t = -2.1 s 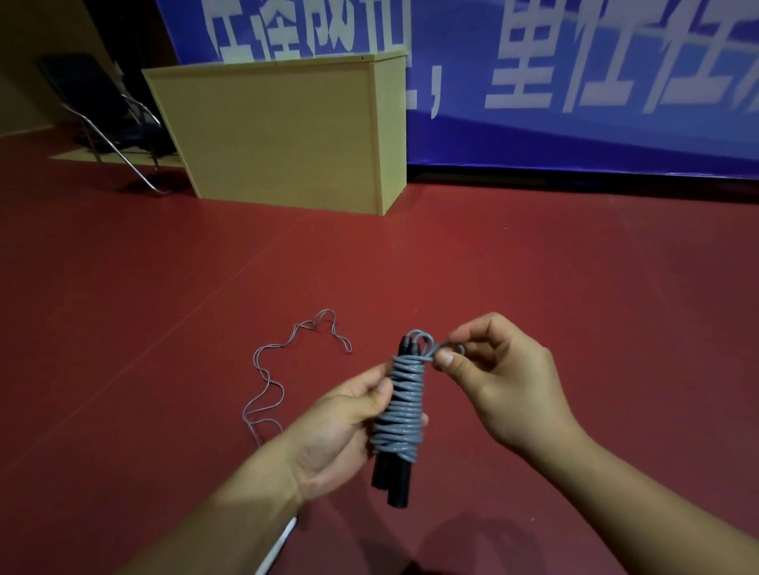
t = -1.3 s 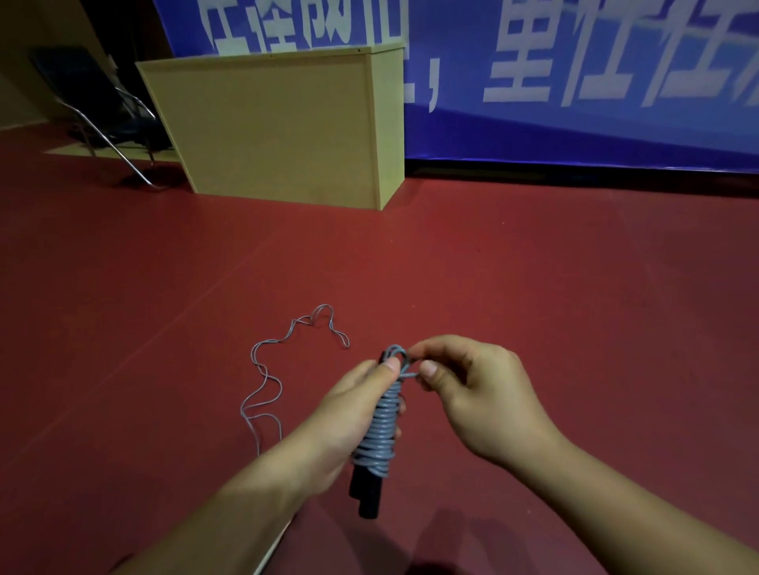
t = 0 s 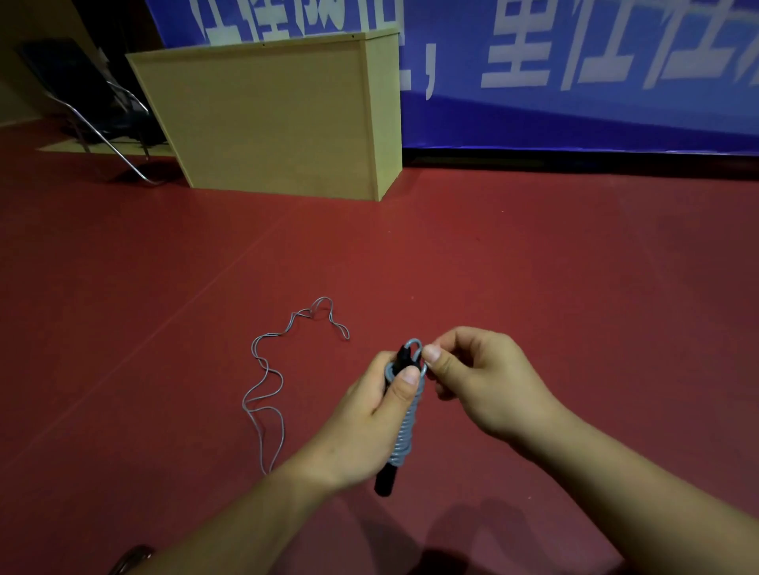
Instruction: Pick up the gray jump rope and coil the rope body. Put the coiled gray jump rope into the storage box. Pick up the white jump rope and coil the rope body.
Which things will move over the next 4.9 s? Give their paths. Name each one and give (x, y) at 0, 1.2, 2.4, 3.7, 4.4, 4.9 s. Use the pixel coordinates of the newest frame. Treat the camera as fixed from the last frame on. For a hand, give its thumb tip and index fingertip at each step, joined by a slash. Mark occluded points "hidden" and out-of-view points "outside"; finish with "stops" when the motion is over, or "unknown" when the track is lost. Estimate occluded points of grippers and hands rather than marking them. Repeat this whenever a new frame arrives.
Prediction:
gray jump rope with black handles: (406, 421) (346, 421) outside outside outside hidden
jump rope with white handles: (261, 389) (261, 389) (261, 389) (261, 389) (249, 492) (338, 450)
left hand: (415, 370)/(421, 375) (386, 367)/(362, 387) outside (222, 529)/(210, 521) (290, 518)/(285, 527) (357, 447)/(361, 449)
right hand: (424, 348)/(433, 367) (390, 364)/(395, 364) outside (257, 528)/(249, 525) (325, 491)/(321, 493) (372, 391)/(362, 415)

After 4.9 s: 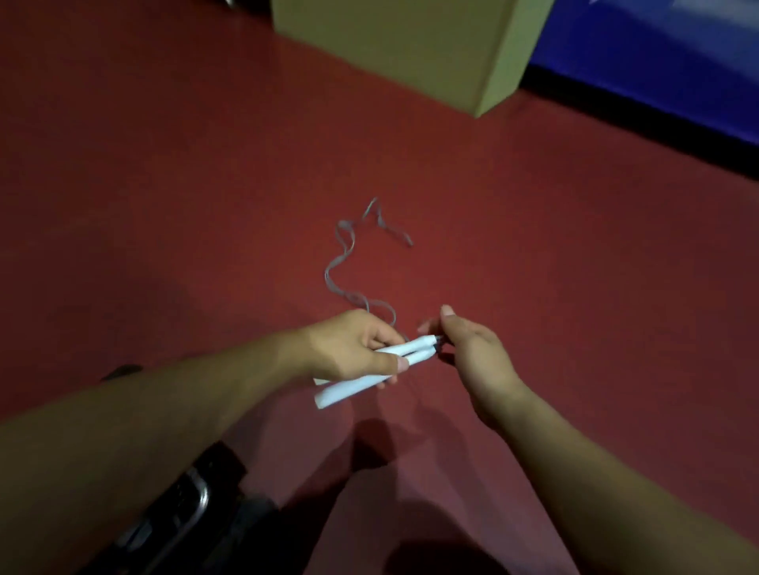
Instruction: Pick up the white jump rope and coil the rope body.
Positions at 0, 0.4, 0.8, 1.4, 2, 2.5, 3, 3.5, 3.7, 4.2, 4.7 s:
jump rope with white handles: (391, 358) (566, 328) (660, 286) (461, 231) (417, 206) (439, 213) (519, 277) (499, 302) (475, 286) (491, 313) (508, 344)
left hand: (403, 363)/(407, 368) (627, 358)/(599, 363) (619, 304)/(567, 317) (508, 244)/(520, 261) (449, 235)/(459, 222) (430, 241)/(452, 232) (544, 291)/(524, 329) (507, 317)/(489, 328) (478, 302)/(467, 314) (501, 312)/(478, 338) (526, 371)/(508, 382)
right hand: (441, 309)/(419, 330) (675, 301)/(627, 332) outside/(741, 321) (526, 263)/(488, 251) (503, 241)/(455, 264) (582, 245)/(566, 292) (607, 208)/(568, 258) (619, 253)/(572, 301) (633, 339)/(604, 348) (589, 307)/(597, 331) (567, 294)/(572, 301)

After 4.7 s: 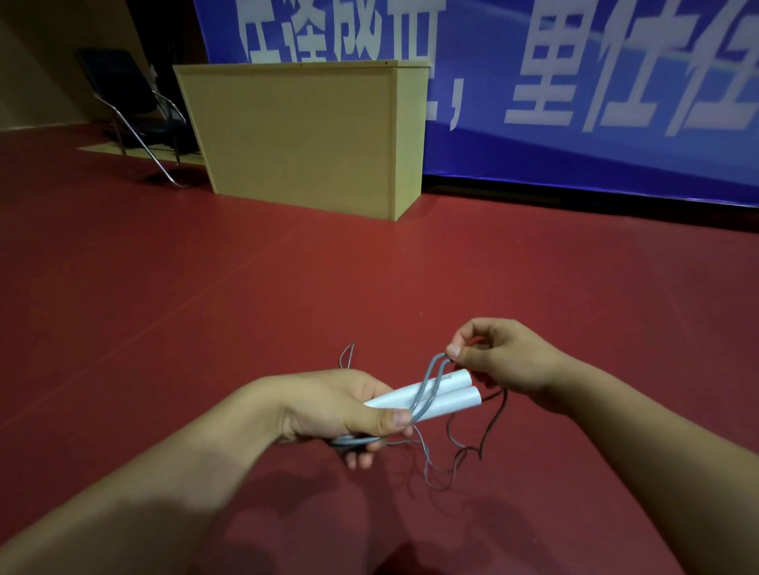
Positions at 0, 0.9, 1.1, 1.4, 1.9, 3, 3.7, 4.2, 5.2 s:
jump rope with white handles: (415, 403) (353, 318) (352, 317) (374, 346) (411, 386) (351, 302) (391, 373) (441, 417) (385, 329)
left hand: (414, 420)/(411, 434) (362, 324)/(367, 337) (358, 327)/(360, 338) (371, 362)/(365, 373) (409, 409)/(390, 403) (357, 312)/(366, 316) (383, 392)/(379, 400) (438, 449)/(421, 443) (388, 350)/(398, 357)
right hand: (446, 352)/(451, 356) (427, 359)/(423, 368) (410, 368)/(408, 391) (402, 360)/(416, 381) (424, 346)/(437, 346) (436, 350)/(437, 370) (413, 345)/(417, 359) (440, 368)/(436, 359) (433, 347)/(442, 363)

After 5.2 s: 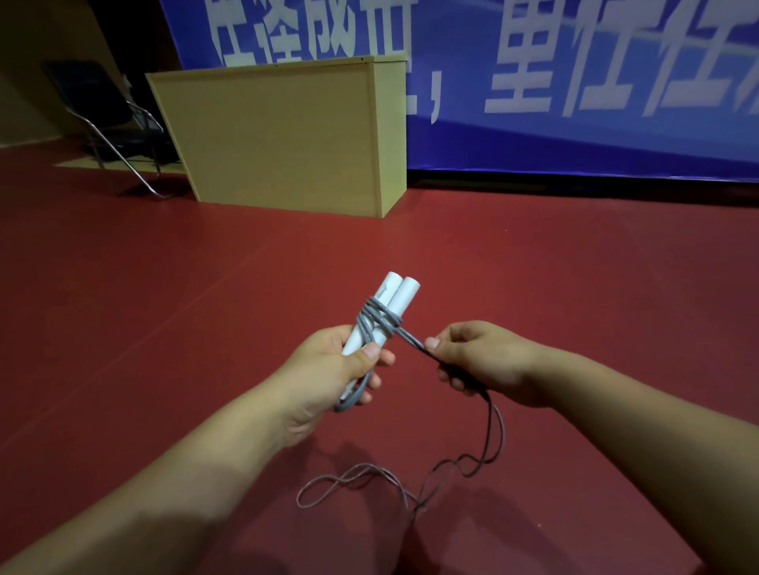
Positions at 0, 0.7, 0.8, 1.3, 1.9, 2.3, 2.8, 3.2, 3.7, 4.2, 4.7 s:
jump rope with white handles: (374, 326) (355, 318) (353, 318) (354, 342) (391, 368) (416, 390) (389, 336) (342, 318) (341, 342) (384, 361) (424, 373)
left hand: (377, 346)/(387, 353) (355, 327)/(356, 351) (352, 327)/(354, 350) (356, 351)/(358, 365) (383, 383)/(366, 393) (409, 403)/(392, 413) (388, 346)/(388, 357) (338, 326)/(345, 344) (337, 352)/(342, 364) (369, 375)/(360, 385) (409, 386)/(396, 399)
right hand: (423, 341)/(433, 355) (423, 357)/(429, 361) (421, 349)/(429, 357) (394, 351)/(417, 365) (405, 331)/(414, 351) (420, 343)/(425, 347) (416, 334)/(427, 357) (400, 360)/(395, 375) (390, 364)/(389, 373) (410, 319)/(406, 328) (429, 316)/(436, 324)

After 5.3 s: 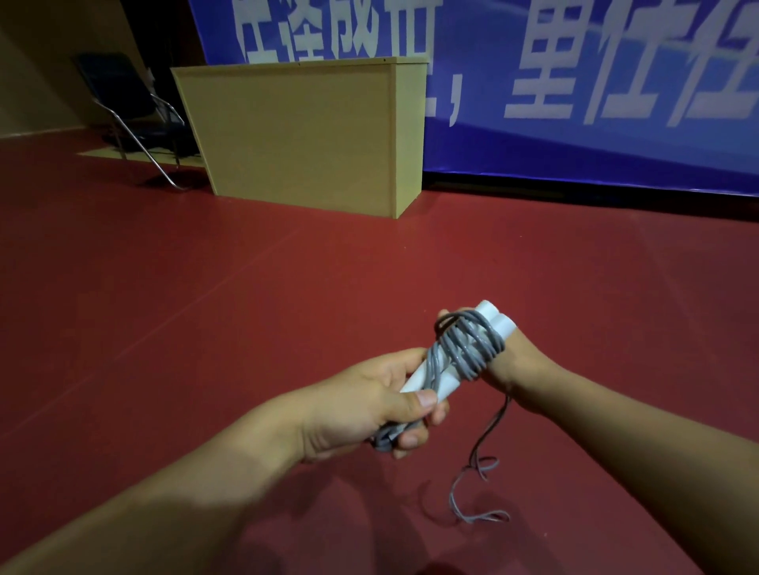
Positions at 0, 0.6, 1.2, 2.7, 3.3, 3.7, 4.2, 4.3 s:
jump rope with white handles: (457, 356) (400, 306) (389, 313) (486, 385) (402, 285) (375, 291) (362, 305) (363, 308)
left hand: (440, 400)/(459, 384) (397, 329)/(397, 346) (382, 335)/(379, 343) (452, 422)/(471, 410) (397, 315)/(384, 325) (369, 314)/(362, 322) (355, 327)/(347, 330) (351, 331)/(344, 331)
right hand: (444, 340)/(462, 348) (407, 333)/(414, 359) (400, 364)/(411, 370) (445, 348)/(456, 339) (422, 326)/(431, 357) (422, 356)/(429, 366) (406, 353)/(428, 370) (405, 347)/(424, 367)

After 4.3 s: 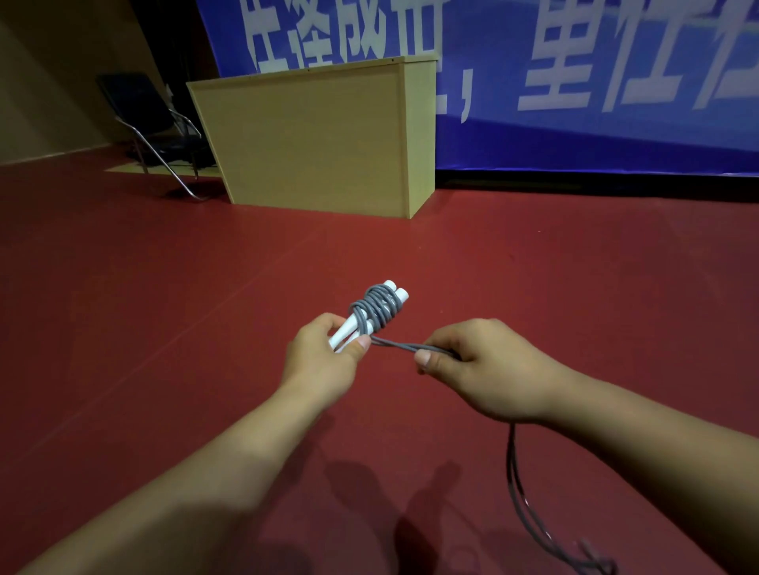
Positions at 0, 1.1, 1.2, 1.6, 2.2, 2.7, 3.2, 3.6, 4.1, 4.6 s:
jump rope with white handles: (374, 312) (454, 397) (464, 396) (485, 406) (469, 331) (400, 316) (391, 330) (392, 357) (450, 417) (478, 432)
left hand: (362, 335)/(355, 336) (427, 410)/(407, 404) (435, 412)/(415, 405) (448, 422)/(436, 424) (445, 374)/(446, 377) (393, 337)/(381, 351) (378, 350)/(370, 357) (376, 374)/(362, 377) (421, 424)/(415, 420) (440, 432)/(435, 435)
right hand: (416, 352)/(437, 372) (440, 317)/(446, 331) (456, 312)/(456, 320) (459, 327)/(464, 331) (434, 358)/(436, 378) (419, 363)/(421, 381) (423, 374)/(438, 387) (422, 365)/(437, 376) (429, 347)/(428, 351) (453, 367)/(464, 363)

